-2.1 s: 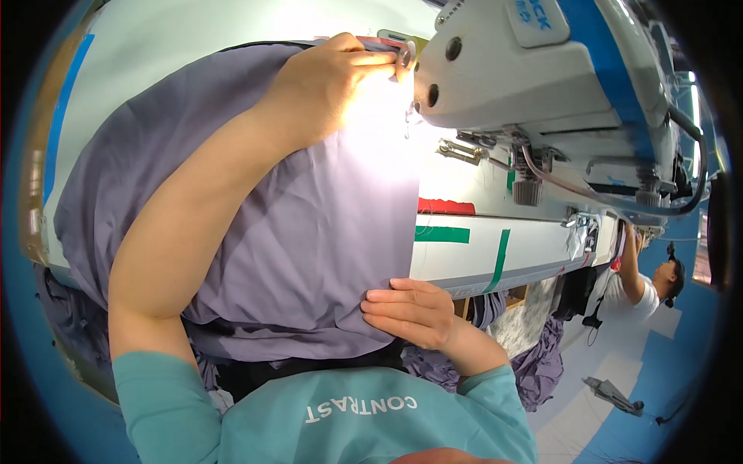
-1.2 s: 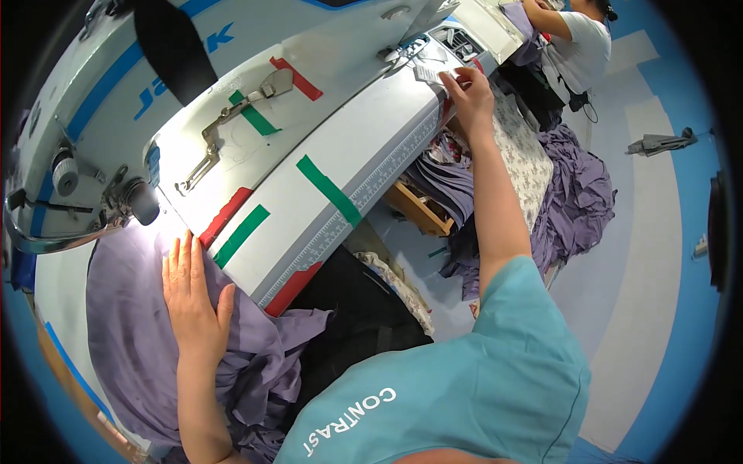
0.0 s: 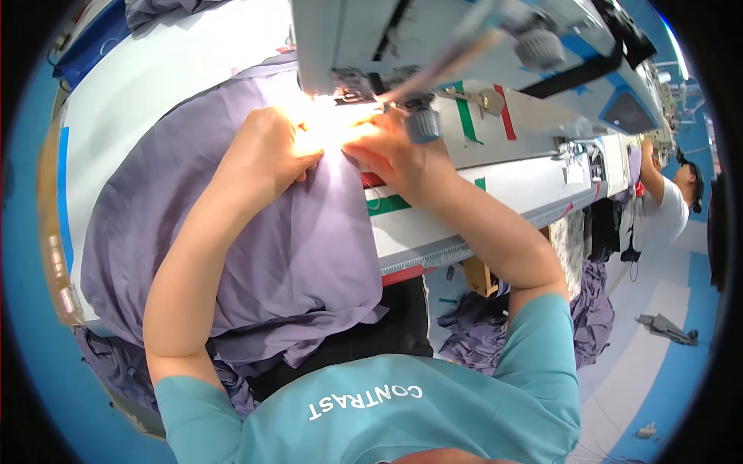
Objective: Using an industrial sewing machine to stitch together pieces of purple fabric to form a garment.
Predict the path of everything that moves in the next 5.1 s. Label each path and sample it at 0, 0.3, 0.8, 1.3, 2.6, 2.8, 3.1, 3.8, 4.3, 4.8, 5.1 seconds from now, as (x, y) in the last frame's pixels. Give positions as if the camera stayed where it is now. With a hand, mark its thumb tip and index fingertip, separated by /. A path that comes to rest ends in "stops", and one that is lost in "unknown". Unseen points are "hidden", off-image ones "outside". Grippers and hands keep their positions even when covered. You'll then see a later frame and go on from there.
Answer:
purple fabric garment: (255, 226) (248, 216) (239, 220) (237, 211) (229, 327) (236, 373) (203, 455) (206, 438) (259, 361) (269, 353) (253, 404)
left hand: (319, 138)/(305, 153) (321, 129)/(302, 144) (315, 170)/(324, 140) (309, 155)/(316, 130) (262, 461)/(243, 457) outside outside outside (243, 410)/(226, 395) (246, 377)/(256, 371) outside
right hand: (348, 156)/(355, 134) (356, 157)/(331, 140) (364, 156)/(338, 134) (372, 152)/(347, 138) (287, 363)/(272, 347) (323, 317)/(305, 301) (289, 422)/(237, 418) (262, 416)/(226, 432) (322, 402)/(317, 399) (339, 424)/(329, 419) (333, 409)/(311, 408)

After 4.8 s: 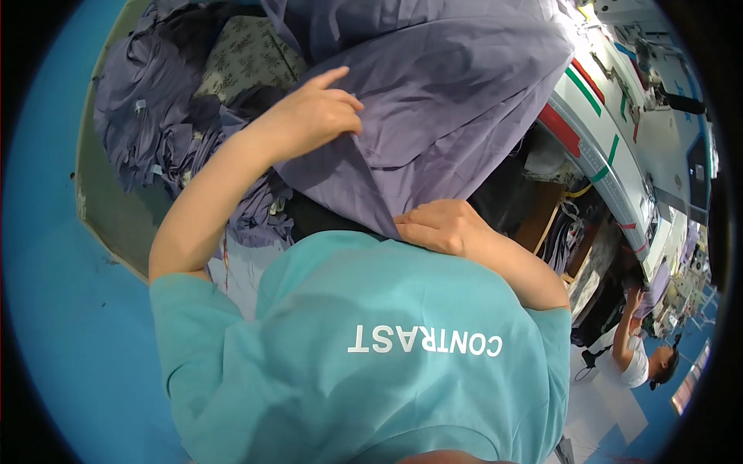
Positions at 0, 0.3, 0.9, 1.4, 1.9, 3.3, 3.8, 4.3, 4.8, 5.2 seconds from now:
purple fabric garment: (424, 104) (390, 114) (425, 117) (471, 64) (492, 38) (499, 22) (508, 20) (507, 9) (499, 19) (489, 19)
left hand: (331, 131)/(357, 128) (188, 235)/(175, 224) (175, 337)/(148, 307) outside outside outside outside outside outside outside
right hand: (409, 246)/(405, 230) (441, 208)/(427, 185) (469, 205)/(475, 201) (466, 235)/(466, 223) (477, 211)/(483, 205) (497, 186)/(495, 175) (510, 175)/(510, 166) (521, 157)/(521, 153) (495, 199)/(497, 199) (495, 188)/(496, 196)

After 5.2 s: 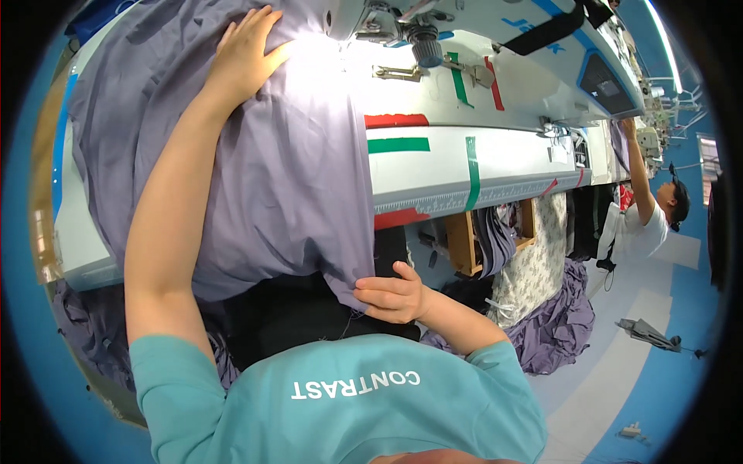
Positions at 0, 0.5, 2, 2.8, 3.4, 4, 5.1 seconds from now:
purple fabric garment: (250, 157) (251, 131) (215, 102) (215, 98) (217, 79) (211, 59) (177, 81)
left hand: (284, 45)/(276, 13) (299, 17)/outside (310, 229)/(332, 153) (327, 215)/(352, 159) (328, 205)/(350, 143) (322, 142)/(344, 83) (192, 189)/(190, 169)
right hand: (368, 299)/(373, 304) (375, 266)/(381, 270) (373, 202)/(366, 187) (373, 198)/(368, 186) (383, 167)/(365, 142) (371, 113)/(355, 96) (351, 165)/(332, 143)

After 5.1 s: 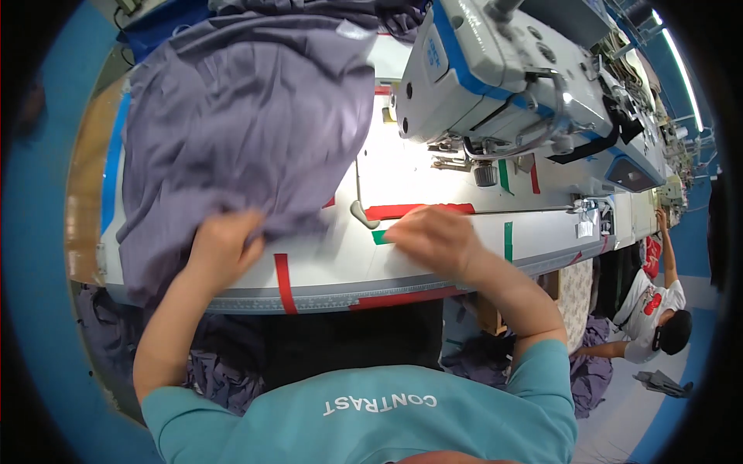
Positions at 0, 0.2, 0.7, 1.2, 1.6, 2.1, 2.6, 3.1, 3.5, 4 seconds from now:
purple fabric garment: (244, 139) (215, 199) (180, 294) (148, 457) (256, 284) (271, 249) (284, 258) (289, 255) (329, 282) (350, 280)
small white garment label: (353, 30) (329, 90) hidden hidden hidden hidden hidden hidden hidden hidden
left hand: (254, 245)/(254, 227) (213, 368)/(202, 352) (277, 261)/(281, 243) unknown
right hand: (403, 244)/(390, 228) (325, 294)/(291, 252) (316, 383)/(298, 379) (263, 351)/(240, 330) (393, 263)/(374, 245) (381, 187)/(377, 175) (420, 208)/(420, 182) (387, 298)/(392, 295) (383, 353)/(389, 339) (429, 225)/(444, 190)

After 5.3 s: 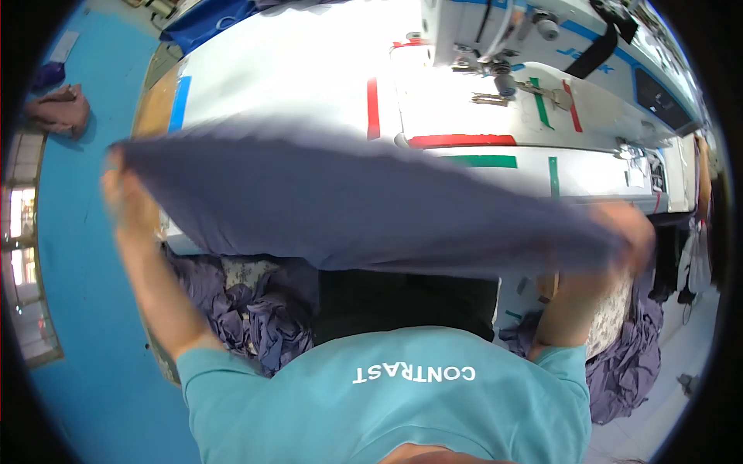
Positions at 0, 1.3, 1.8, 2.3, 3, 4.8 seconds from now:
purple fabric garment: (354, 203) (381, 194) (368, 203) (360, 200) (324, 221) (345, 179)
left hand: (105, 166)/(110, 156) (430, 139)/(426, 131) (437, 129)/(429, 124) (439, 129)/(434, 124) (165, 236)/(151, 234) (253, 100)/(242, 81)
right hand: (536, 160)/(529, 147) (449, 147)/(443, 140) (449, 292)/(466, 280) (443, 130)/(448, 127) (465, 114)/(469, 115) (460, 111)/(444, 101)

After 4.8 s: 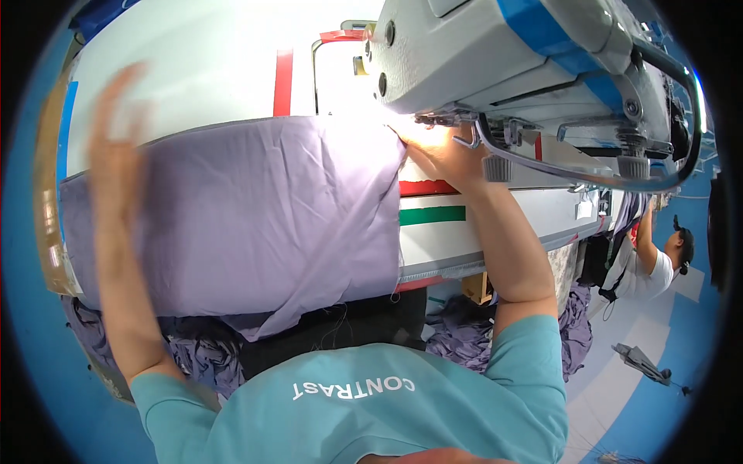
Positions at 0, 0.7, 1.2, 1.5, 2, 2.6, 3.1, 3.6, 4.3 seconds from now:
purple fabric garment: (250, 220) (245, 232) (242, 234) (240, 236) (242, 229) (244, 227) (241, 226) (199, 258) (221, 315)
left hand: (132, 118)/(121, 90) (361, 177)/(375, 137) (357, 195)/(373, 152) (354, 198)/(377, 153) (346, 179)/(369, 134) (344, 174)/(363, 132) (339, 172)/(360, 134) (266, 231)/(273, 201) (159, 369)/(162, 367)
right hand: (398, 130)/(381, 117) (441, 139)/(447, 128) (396, 146)/(392, 129) (430, 145)/(428, 126) (401, 146)/(383, 128) (409, 140)/(400, 113) (462, 125)/(459, 102) (444, 262)/(442, 252) (289, 325)/(280, 295)

